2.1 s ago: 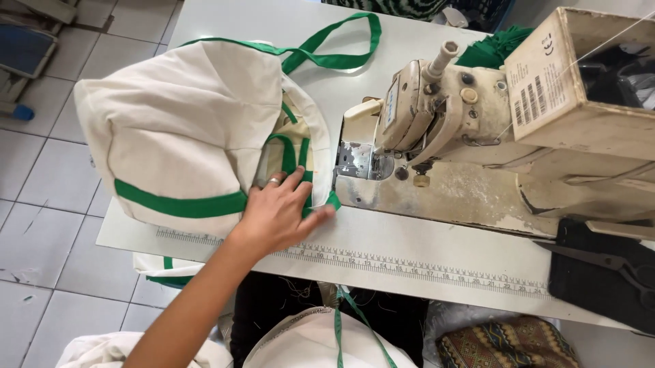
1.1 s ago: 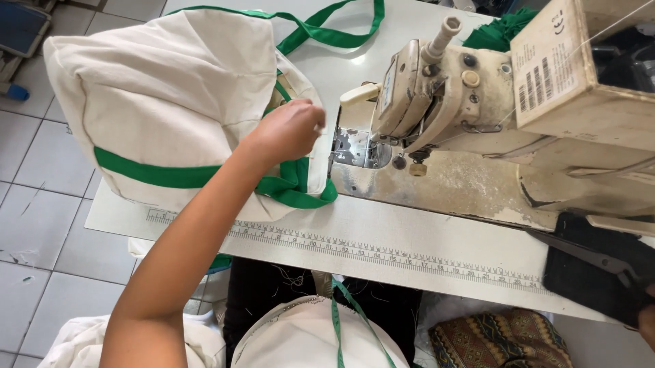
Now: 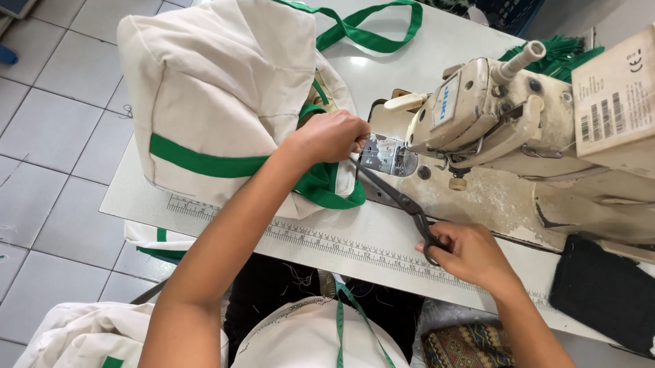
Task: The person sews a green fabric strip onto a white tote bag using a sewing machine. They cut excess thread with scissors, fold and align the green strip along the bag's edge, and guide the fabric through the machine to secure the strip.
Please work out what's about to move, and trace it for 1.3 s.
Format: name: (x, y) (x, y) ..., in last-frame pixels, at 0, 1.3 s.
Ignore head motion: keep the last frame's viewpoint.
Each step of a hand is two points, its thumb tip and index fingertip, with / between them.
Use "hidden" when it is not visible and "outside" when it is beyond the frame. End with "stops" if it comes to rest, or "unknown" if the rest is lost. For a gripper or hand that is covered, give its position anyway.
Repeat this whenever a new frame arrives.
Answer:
white tote bag with green handles: (225, 104) (218, 80)
large black scissors: (409, 206) (421, 223)
left hand: (359, 152)/(354, 150) (309, 132)/(315, 139)
right hand: (429, 251)/(430, 245) (404, 279)/(410, 288)

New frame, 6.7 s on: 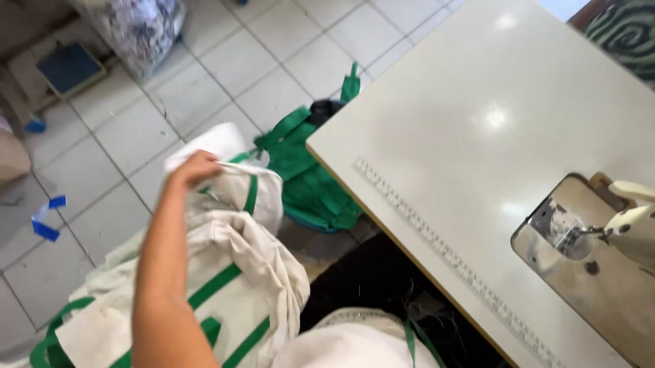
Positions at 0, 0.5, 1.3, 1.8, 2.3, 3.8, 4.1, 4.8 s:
white tote bag with green handles: (233, 179) (284, 159) (401, 114) (403, 165) (438, 165) (420, 154) (426, 165) (426, 165)

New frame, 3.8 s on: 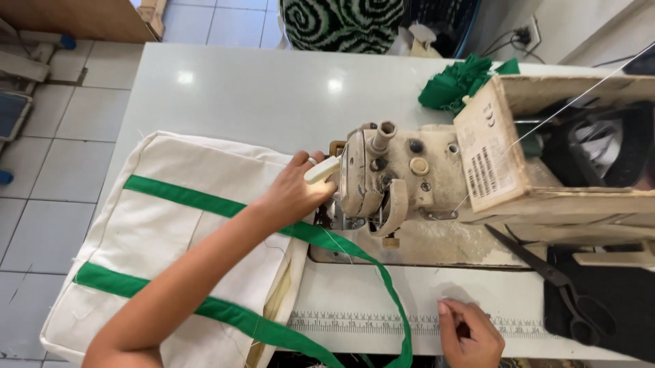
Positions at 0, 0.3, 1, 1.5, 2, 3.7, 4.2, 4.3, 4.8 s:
white tote bag with green handles: (184, 245) (189, 207) stops
left hand: (316, 182)/(329, 183) (322, 159)/(345, 150) (314, 255)/(301, 249) (130, 287)/(112, 263) (109, 363)/outside unknown
right hand: (442, 304)/(441, 303) (445, 303)/(443, 305) (439, 304)/(436, 294) (355, 346)/(363, 342) (83, 364)/(65, 325) (99, 271)/(93, 232) (96, 267)/(92, 223) (98, 266)/(100, 226) outside/(340, 322)

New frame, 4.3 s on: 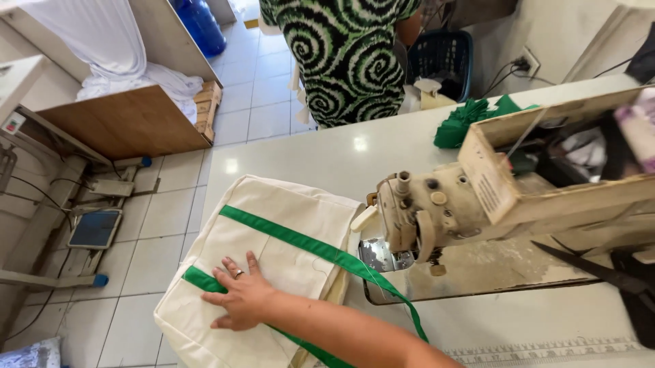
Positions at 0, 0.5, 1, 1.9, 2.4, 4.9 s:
green fabric zipper strip: hidden (392, 345) (490, 361) (576, 322) (519, 268) hidden
right hand: (206, 323)/(201, 293) outside/(407, 329) (509, 360)/(519, 362) (626, 343)/(608, 329) (533, 290)/(544, 266) unknown

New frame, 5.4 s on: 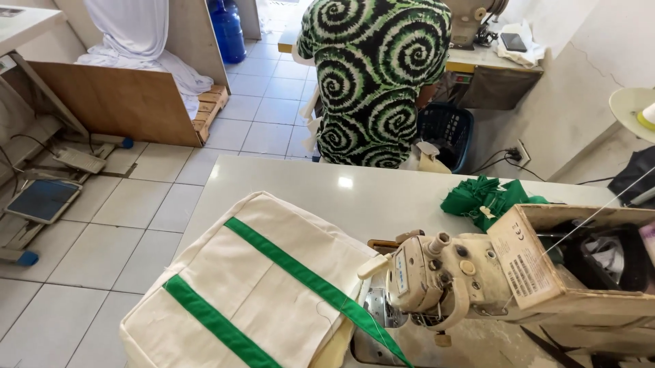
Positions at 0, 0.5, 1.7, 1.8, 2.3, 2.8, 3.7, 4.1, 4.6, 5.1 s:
large black scissors: (558, 354) (558, 354) (558, 354) (558, 354) outside outside outside outside outside hidden
green fabric zipper strip: hidden (544, 337) outside outside outside outside (552, 339) (568, 350) (552, 341) outside

